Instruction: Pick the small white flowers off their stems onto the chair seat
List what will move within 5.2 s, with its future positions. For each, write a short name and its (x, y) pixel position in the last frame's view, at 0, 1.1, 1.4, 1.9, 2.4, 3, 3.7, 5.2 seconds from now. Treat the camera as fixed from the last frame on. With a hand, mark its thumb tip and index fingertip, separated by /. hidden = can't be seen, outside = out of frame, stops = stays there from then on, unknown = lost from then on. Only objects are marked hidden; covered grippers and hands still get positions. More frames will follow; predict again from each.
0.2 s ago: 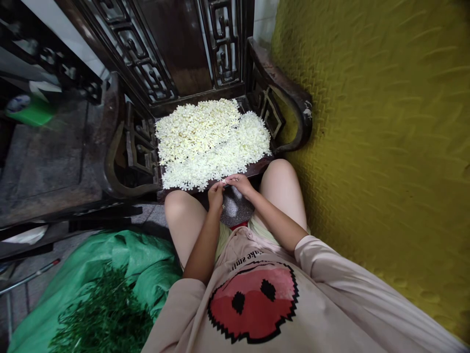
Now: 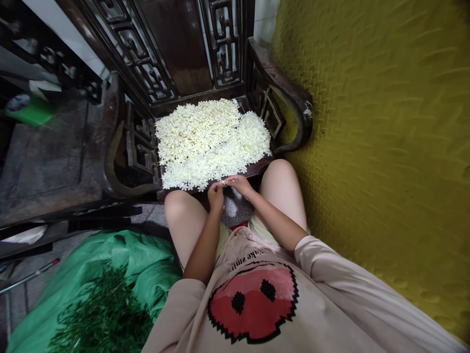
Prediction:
small white flower: (222, 182) (222, 183) (222, 182) (221, 181) (200, 186) hidden hidden hidden
left hand: (220, 182)/(224, 185) (220, 184)/(223, 185) (220, 183)/(223, 184) (218, 183)/(221, 185) (204, 186)/(207, 187) (216, 180)/(218, 183) (222, 181)/(223, 182) (225, 182)/(225, 183)

